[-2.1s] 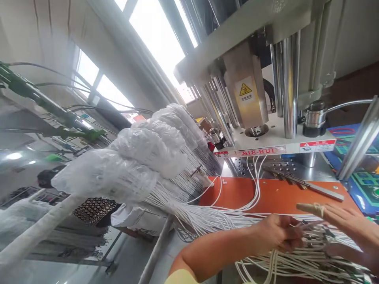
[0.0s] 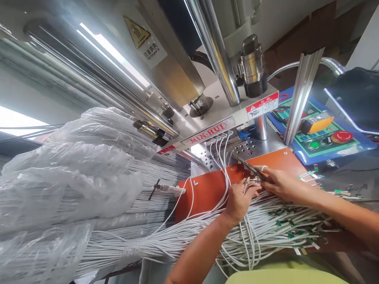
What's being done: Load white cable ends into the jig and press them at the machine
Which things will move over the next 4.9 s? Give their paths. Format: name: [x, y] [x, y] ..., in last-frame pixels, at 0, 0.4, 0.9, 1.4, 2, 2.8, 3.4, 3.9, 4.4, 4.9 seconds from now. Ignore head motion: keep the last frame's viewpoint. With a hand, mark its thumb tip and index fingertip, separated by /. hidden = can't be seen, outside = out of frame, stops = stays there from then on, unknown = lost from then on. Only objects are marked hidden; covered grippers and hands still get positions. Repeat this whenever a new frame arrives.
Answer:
small bunch of white cables with green tips: [247, 226] [249, 226] [247, 221] [246, 213] [241, 214] [248, 220] [247, 222] [247, 214] [244, 216] [246, 218]
left hand: [258, 186]/[260, 186] [257, 187]/[259, 186] [256, 186]/[256, 184] [239, 168]/[240, 169] [233, 165]/[231, 162] [249, 180]/[251, 177] [251, 180]/[252, 178] [247, 172]/[247, 169] [235, 165]/[235, 162] [242, 175]/[245, 173]
right hand: [262, 181]/[257, 177] [264, 182]/[261, 181] [258, 188]/[260, 180] stops

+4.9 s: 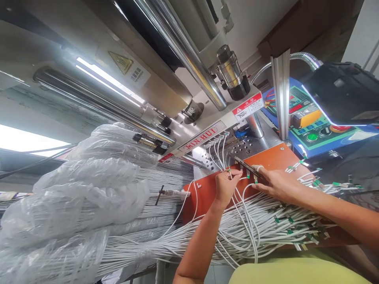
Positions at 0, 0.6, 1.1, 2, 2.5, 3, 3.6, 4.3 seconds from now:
long metal jig bar with handle: [255, 172] [255, 172] [256, 172] [254, 172] [254, 172] [255, 172] [259, 173] [265, 174]
left hand: [240, 174]/[243, 173] [239, 174]/[245, 174] [238, 174]/[244, 173] [222, 170]/[225, 167] [237, 170]/[239, 170] [235, 169]/[239, 170] [247, 175]/[245, 159] [252, 179]/[250, 162]
right hand: [255, 183]/[257, 175] [254, 183]/[260, 179] [254, 183]/[261, 180] [255, 184]/[258, 178] [256, 183]/[257, 177] [256, 183]/[255, 175] [267, 188]/[267, 177] [278, 189]/[273, 175]

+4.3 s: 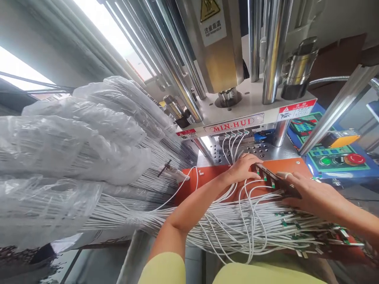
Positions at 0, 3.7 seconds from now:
long metal jig bar with handle: [277, 181] [285, 190]
right hand: [286, 197]/[283, 183] [279, 160]/[282, 162]

